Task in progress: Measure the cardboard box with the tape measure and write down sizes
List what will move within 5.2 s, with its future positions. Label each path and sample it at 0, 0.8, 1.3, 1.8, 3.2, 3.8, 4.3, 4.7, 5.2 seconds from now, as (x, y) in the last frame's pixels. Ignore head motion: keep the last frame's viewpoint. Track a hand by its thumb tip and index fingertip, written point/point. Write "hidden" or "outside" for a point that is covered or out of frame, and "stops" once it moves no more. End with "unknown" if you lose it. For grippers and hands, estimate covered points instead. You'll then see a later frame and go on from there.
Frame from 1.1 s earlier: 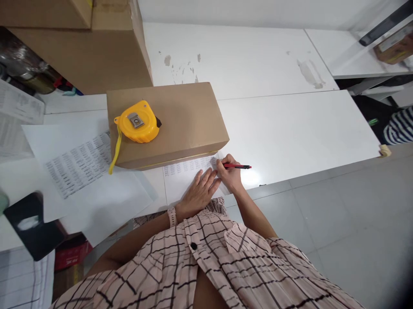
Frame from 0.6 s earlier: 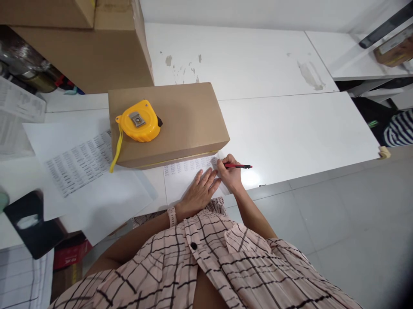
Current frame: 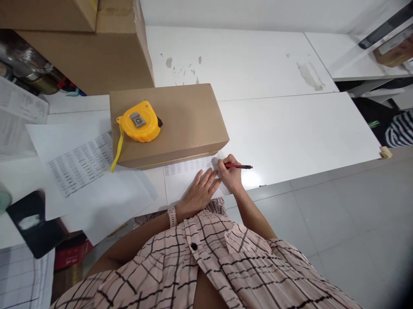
yellow tape measure: (140, 122) (140, 122) (143, 118) (177, 150) (102, 125) (193, 192) (196, 179) (122, 187) (117, 143)
red and black pen: (236, 166) (240, 170) (242, 183) stops
cardboard box with yellow tape: (170, 126) (170, 126) (170, 126) (170, 126) (170, 126) (170, 126) (170, 126) (170, 126) (179, 126)
left hand: (213, 193)/(219, 179) (214, 196)/(219, 180) (159, 157)/(136, 131) (184, 167)/(168, 127) (66, 120)/(84, 112) (191, 218)/(194, 187) (198, 188)/(204, 174) (123, 209)/(108, 179) (105, 156)/(101, 131)
right hand: (220, 160)/(225, 167) (229, 157)/(230, 158) (240, 159)/(237, 149) (243, 172)/(236, 160) (211, 106)/(217, 118) (168, 75)/(173, 82) (165, 86)/(175, 90) (253, 81)/(232, 96) (224, 85)/(222, 91)

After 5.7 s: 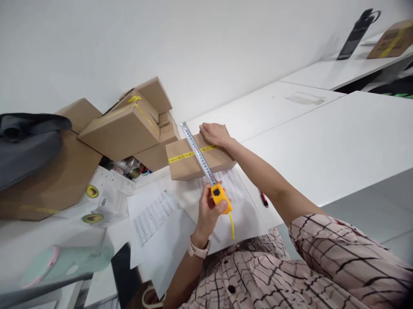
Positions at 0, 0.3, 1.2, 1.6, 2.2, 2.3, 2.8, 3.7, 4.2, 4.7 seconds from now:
yellow tape measure: (221, 198) (223, 201) (223, 207) (220, 210) (184, 213) (187, 217) (214, 241) (198, 168) (203, 151) (202, 153)
red and black pen: (263, 198) (263, 198) (263, 198) (263, 198) (263, 198) (263, 198) (263, 198) (263, 198) (263, 198) (254, 181)
cardboard box with yellow tape: (200, 156) (199, 156) (199, 157) (199, 157) (208, 173) (210, 170) (209, 170) (212, 168) (215, 152) (215, 153)
left hand: (225, 199)/(217, 187) (227, 200)/(222, 190) (229, 210)/(222, 197) (223, 214)/(219, 198) (188, 212)/(181, 204) (190, 217)/(181, 208) (221, 254)/(214, 219) (212, 188)/(205, 165) (217, 170)/(208, 148) (232, 223)/(229, 203)
right hand: (201, 127)/(203, 135) (199, 124)/(201, 133) (199, 132)/(201, 136) (197, 131)/(202, 137) (211, 176)/(213, 171) (217, 183)/(215, 176) (254, 174)/(246, 169) (224, 221)/(219, 206) (230, 228)/(223, 212) (257, 188)/(263, 179)

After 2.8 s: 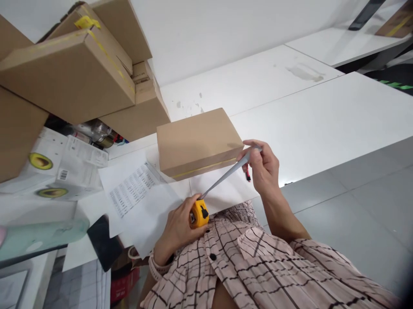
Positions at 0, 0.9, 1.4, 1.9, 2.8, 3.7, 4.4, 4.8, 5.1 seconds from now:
yellow tape measure: (198, 214) (184, 140) (191, 120) stops
red and black pen: (247, 171) (247, 171) (247, 171) (245, 159) (199, 175) (205, 178) stops
cardboard box with yellow tape: (199, 143) (201, 141) (205, 123) stops
left hand: (204, 223)/(199, 194) (200, 163)/(193, 138) (206, 143)/(198, 117) (216, 197)/(216, 179) (223, 213)/(213, 192) (226, 215)/(213, 191) stops
right hand: (250, 150)/(241, 144) (208, 194)/(204, 180) (213, 200)/(208, 186) (244, 164)/(250, 156) (203, 177)/(199, 175) (206, 181)/(213, 184) stops

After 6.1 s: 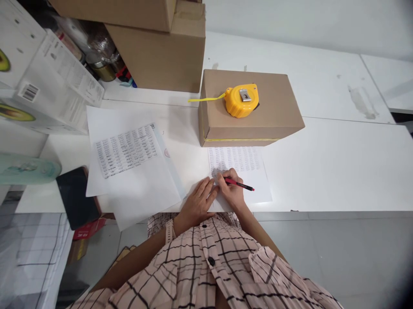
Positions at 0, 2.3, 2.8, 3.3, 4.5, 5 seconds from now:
yellow tape measure: (242, 100) (242, 100) (242, 100) (242, 100) (249, 108) (184, 87)
red and black pen: (235, 183) hidden hidden (241, 169) stops

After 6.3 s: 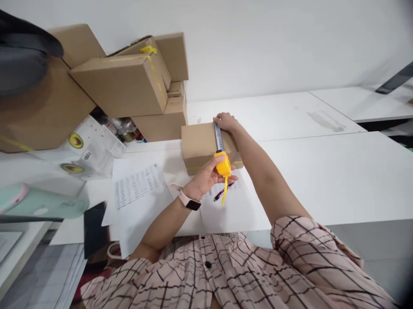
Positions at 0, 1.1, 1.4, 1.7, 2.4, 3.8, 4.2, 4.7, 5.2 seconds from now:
yellow tape measure: (223, 164) (181, 170) (174, 149) (205, 178) (218, 195) (178, 184) (188, 212) (192, 210) (195, 148)
cardboard box with yellow tape: (210, 148) (214, 146) (218, 144) (216, 142) (216, 144) (208, 152) stops
left hand: (226, 156)/(229, 160) (187, 170)/(181, 161) (180, 147)/(175, 140) (213, 181)/(209, 165) (225, 199)/(221, 186) (182, 184)/(177, 175) (193, 225)/(191, 197) (197, 222)/(188, 188) (203, 161)/(196, 138)
right hand: (212, 119)/(216, 122) (250, 134)/(244, 131) (241, 117)/(243, 122) (238, 119)/(231, 121) (235, 125)/(221, 119) (237, 153)/(242, 143) (263, 166)/(256, 154) (225, 197)/(225, 197) (220, 185)/(222, 189)

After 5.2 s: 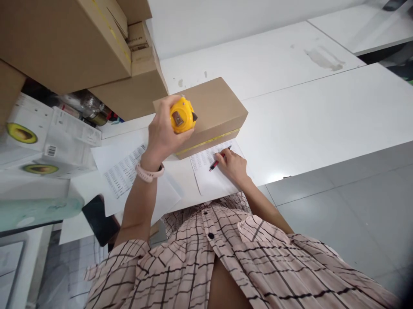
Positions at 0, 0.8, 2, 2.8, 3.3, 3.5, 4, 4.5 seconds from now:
red and black pen: (220, 158) (221, 161) (216, 165) stops
left hand: (196, 130)/(181, 101) (214, 199)/(210, 179) stops
right hand: (218, 155)/(220, 157) (216, 160)/(219, 157) (201, 165)/(206, 165) (202, 166)/(208, 170) stops

